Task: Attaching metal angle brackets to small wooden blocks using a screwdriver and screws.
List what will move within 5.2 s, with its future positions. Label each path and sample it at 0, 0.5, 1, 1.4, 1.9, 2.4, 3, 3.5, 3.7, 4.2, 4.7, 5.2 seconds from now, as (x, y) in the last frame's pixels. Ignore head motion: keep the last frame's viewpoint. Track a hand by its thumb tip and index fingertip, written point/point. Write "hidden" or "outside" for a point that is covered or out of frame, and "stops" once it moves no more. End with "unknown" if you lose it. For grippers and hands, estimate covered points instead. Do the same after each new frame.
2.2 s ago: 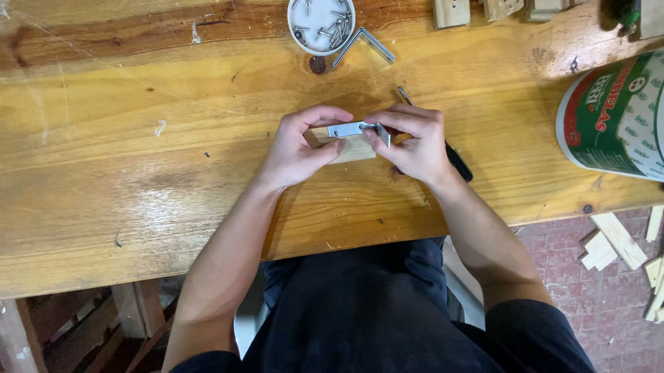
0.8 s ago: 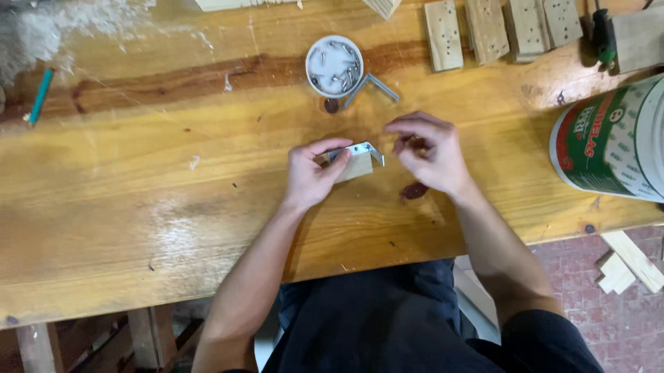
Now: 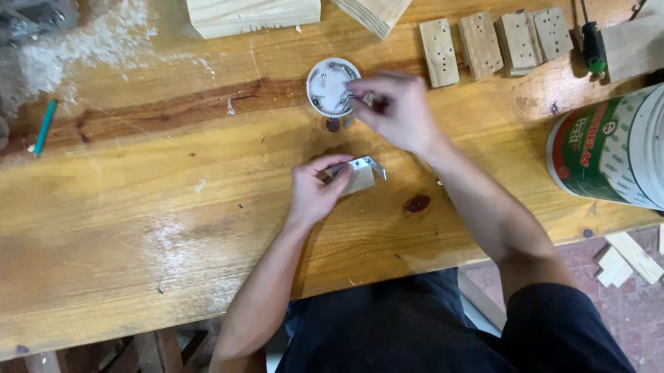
small wooden block: (355, 179) (371, 180) (376, 181) (375, 180) (376, 180) (375, 180) (371, 161) stops
metal angle bracket: (365, 162) (380, 160) (382, 162) (384, 162) (383, 161) (383, 160) (390, 145) stops
black and yellow screwdriver: (455, 187) (455, 187) (455, 187) (455, 187) (455, 187) (455, 187) (455, 187) (456, 178) (450, 200) (428, 200) (427, 202) (422, 205)
small silver screw: (350, 95) (393, 173) (385, 164) (383, 164) (383, 163) (382, 164) hidden hidden hidden (384, 155) stops
left hand: (351, 169)/(354, 158) (372, 166)/(375, 154) (379, 166)/(379, 154) (377, 168)/(377, 156) (376, 168)/(378, 157) (376, 167)/(377, 158) (371, 158)/(376, 148) (373, 156)/(376, 146) (370, 156)/(373, 145) (374, 158)/(377, 148) stops
right hand: (349, 106)/(346, 100) (388, 172)/(389, 172) (387, 161)/(388, 166) (382, 166)/(388, 167) (383, 165)/(387, 165) (385, 168)/(387, 167) (439, 180)/(449, 164) (457, 194)/(462, 182) (461, 208)/(456, 196) (429, 208)/(432, 195) (431, 208)/(433, 201) (425, 215)/(432, 209)

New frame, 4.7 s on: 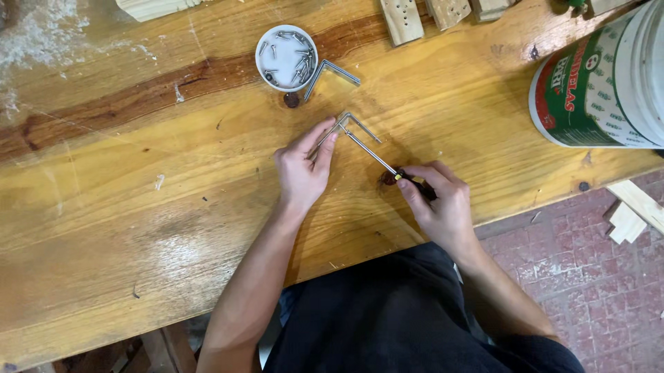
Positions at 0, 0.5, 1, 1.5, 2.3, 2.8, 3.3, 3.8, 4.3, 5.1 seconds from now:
small wooden block: (329, 136) (329, 136) (325, 136) (327, 136) (324, 134) (326, 136) (326, 134) (326, 136) (314, 129) (329, 147)
metal angle bracket: (348, 115) (348, 116) (345, 115) (344, 116) (341, 115) (344, 117) (343, 116) (344, 118) (315, 105) (335, 122)
black and yellow screwdriver: (393, 172) (390, 176) (390, 174) (387, 176) (386, 172) (387, 174) (386, 175) (386, 181) (420, 152) (413, 135)
small silver screw: (343, 128) (345, 130) (342, 130) (342, 130) (339, 130) (340, 131) (340, 130) (340, 131) (312, 113) (333, 123)
left hand: (333, 133)/(336, 121) (333, 134)/(336, 121) (329, 132)/(332, 120) (330, 133)/(333, 121) (328, 133)/(331, 121) (329, 134)/(332, 122) (329, 134)/(332, 123) (330, 134)/(333, 123) (307, 123)/(305, 108) (307, 131)/(314, 112)
right hand: (400, 178)/(401, 171) (395, 187)/(402, 179) (392, 186)/(401, 176) (389, 192)/(401, 177) (392, 178)/(389, 176) (392, 181)/(396, 178) (388, 182)/(397, 175) (390, 173)/(383, 197) (418, 158)/(424, 154) (388, 145)/(406, 116)

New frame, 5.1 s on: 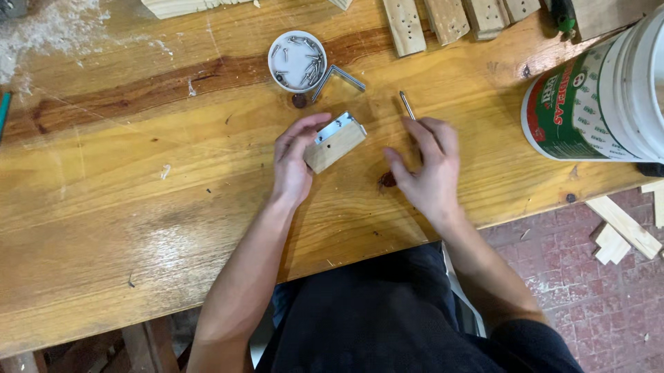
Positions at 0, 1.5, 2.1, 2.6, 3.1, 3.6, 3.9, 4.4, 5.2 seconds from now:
small wooden block: (334, 146) (340, 150) (331, 133) (330, 132) (332, 133) (341, 136) (341, 135) (342, 127) (348, 120)
metal angle bracket: (341, 122) (351, 128) (336, 117) (340, 114) (342, 112) (354, 113) (356, 114) (354, 107) (366, 102)
black and yellow screwdriver: (418, 133) (411, 141) (411, 141) (411, 141) (411, 141) (411, 141) (411, 141) (411, 141) (444, 135)
small silver screw: (339, 123) (354, 129) (346, 122) (339, 116) (340, 115) (352, 118) (354, 118) (352, 117) (358, 111)
left hand: (314, 129)/(322, 112) (329, 143)/(331, 131) (315, 132)/(317, 118) (314, 128)/(318, 118) (315, 132)/(320, 120) (323, 136)/(325, 123) (327, 136)/(331, 124) (328, 132)/(331, 120) (334, 130)/(339, 121)
right hand: (391, 146)/(410, 119) (355, 128)/(359, 115) (343, 93)/(334, 84) (308, 77)/(305, 81) (315, 49)/(307, 58) (343, 147)/(340, 149) (344, 137)/(341, 139) (345, 136)/(336, 135) (418, 153)/(423, 145)

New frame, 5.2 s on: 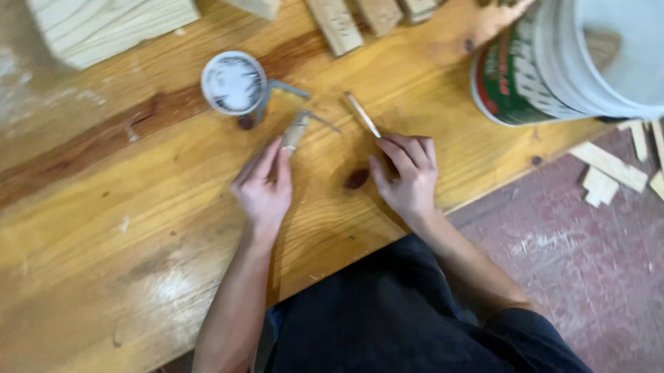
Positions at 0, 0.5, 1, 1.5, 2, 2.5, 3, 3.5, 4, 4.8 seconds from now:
small wooden block: (294, 136) (297, 133) (274, 132) (271, 134) (273, 134) (273, 135) (273, 134) (274, 135) (275, 135) (279, 138)
metal angle bracket: (307, 114) (308, 112) (282, 109) (279, 111) (282, 110) (283, 111) (283, 111) (285, 112) (286, 112) (296, 115)
black and yellow screwdriver: (381, 139) (391, 135) (334, 183) (321, 179) (324, 177) (326, 178) (329, 175) (329, 179) stops
small silver screw: (302, 124) (305, 123) (282, 122) (279, 123) (281, 123) (282, 124) (281, 123) (284, 123) (285, 125) (293, 128)
small silver screw: (289, 147) (294, 146) (274, 144) (271, 146) (273, 146) (274, 147) (273, 147) (275, 147) (275, 147) (284, 149)
left hand: (283, 148)/(284, 139) (285, 146)/(287, 139) (264, 144)/(265, 136) (263, 147)/(265, 138) (265, 147)/(267, 139) (264, 147)/(267, 139) (265, 149)/(268, 139) (267, 150)/(271, 141) (268, 149)/(271, 140) (276, 153)/(277, 145)
right hand: (371, 153)/(374, 145) (387, 148)/(389, 138) (346, 190)/(346, 173) (339, 182)/(336, 169) (342, 186)/(348, 174) (342, 188)/(352, 173) (344, 190)/(355, 169) (341, 192)/(350, 170) (340, 182)/(350, 169) (342, 178)/(348, 175)

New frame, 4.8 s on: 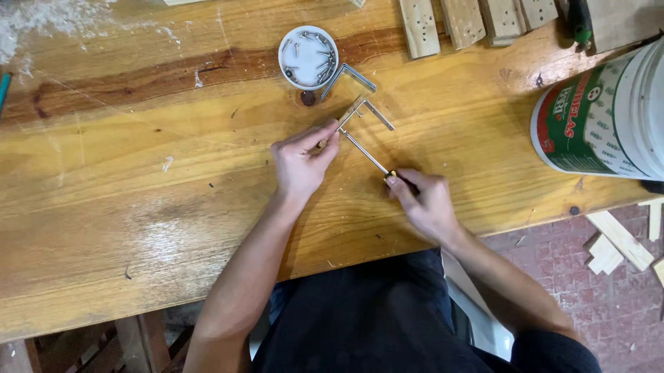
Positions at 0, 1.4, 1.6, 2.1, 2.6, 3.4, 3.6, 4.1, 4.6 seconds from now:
left hand: (334, 133)/(340, 126) (330, 136)/(330, 125) (332, 135)/(330, 124) (329, 135)/(327, 123) (326, 132)/(327, 120) (331, 134)/(331, 126) stops
right hand: (389, 175)/(394, 173) (385, 178)/(394, 171) (393, 172)/(386, 184) (399, 166)/(389, 165) (391, 169)/(386, 187) (386, 173)/(381, 186) (379, 187)/(386, 180) (379, 190)/(396, 169) (378, 189)/(393, 172)

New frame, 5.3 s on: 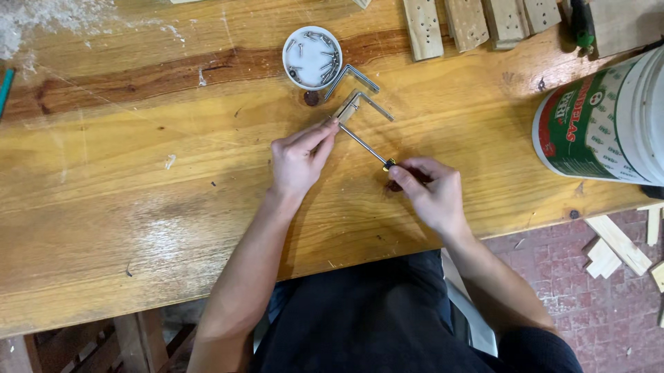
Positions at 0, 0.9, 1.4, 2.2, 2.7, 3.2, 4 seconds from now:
small wooden block: (341, 114) (342, 117) (338, 115) (346, 134) (346, 144) (343, 150) (346, 145)
metal angle bracket: (359, 93) (360, 95) (354, 91) (360, 108) (366, 125) (357, 139) (365, 129)
black and yellow screwdriver: (386, 163) (387, 165) (383, 162) (450, 141) stops
small silver screw: (355, 106) (357, 108) (351, 103) (357, 110) (364, 126) stops
small silver screw: (338, 123) (339, 126) (336, 123) (337, 124) (338, 133) stops
left hand: (329, 129)/(341, 124) (332, 130)/(339, 133) (330, 130)/(335, 129) (338, 135)/(332, 116) (338, 141)/(335, 124) stops
right hand: (390, 170)/(397, 166) (387, 182)/(397, 164) (388, 160)/(383, 173) (448, 152)/(458, 145) (397, 147)/(410, 125) (362, 144)/(360, 142) (372, 138)/(375, 121)

